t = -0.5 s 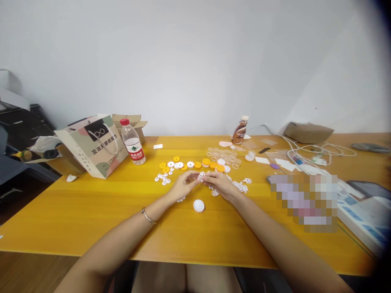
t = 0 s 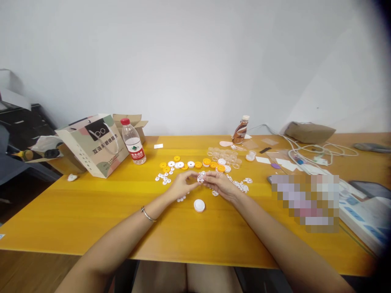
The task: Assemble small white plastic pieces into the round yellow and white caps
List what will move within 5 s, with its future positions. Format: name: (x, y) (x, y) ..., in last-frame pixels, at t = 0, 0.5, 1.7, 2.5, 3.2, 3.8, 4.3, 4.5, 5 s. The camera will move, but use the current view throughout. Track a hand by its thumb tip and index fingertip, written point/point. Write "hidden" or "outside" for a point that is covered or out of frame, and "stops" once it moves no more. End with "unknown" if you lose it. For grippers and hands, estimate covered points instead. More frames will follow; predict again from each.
left hand: (201, 184)/(201, 177) (201, 188)/(201, 180) (196, 178)/(198, 175) (197, 177)/(198, 174) (198, 181)/(199, 180) (195, 187)/(198, 188) (196, 177)/(199, 173) stops
right hand: (203, 178)/(203, 177) (203, 179)/(203, 178) (200, 178)/(198, 179) (197, 180)/(196, 181) (204, 174)/(203, 170) (204, 175)/(204, 170) (200, 177)/(198, 173) stops

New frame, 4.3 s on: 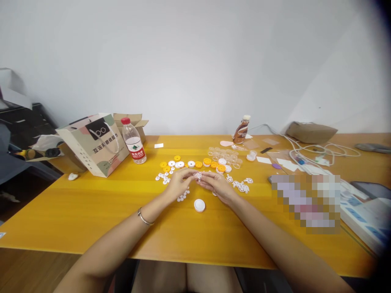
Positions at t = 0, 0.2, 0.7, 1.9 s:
right hand: (201, 177)/(198, 173) (200, 178)/(197, 175) (199, 179)/(198, 176) (202, 206)/(200, 197)

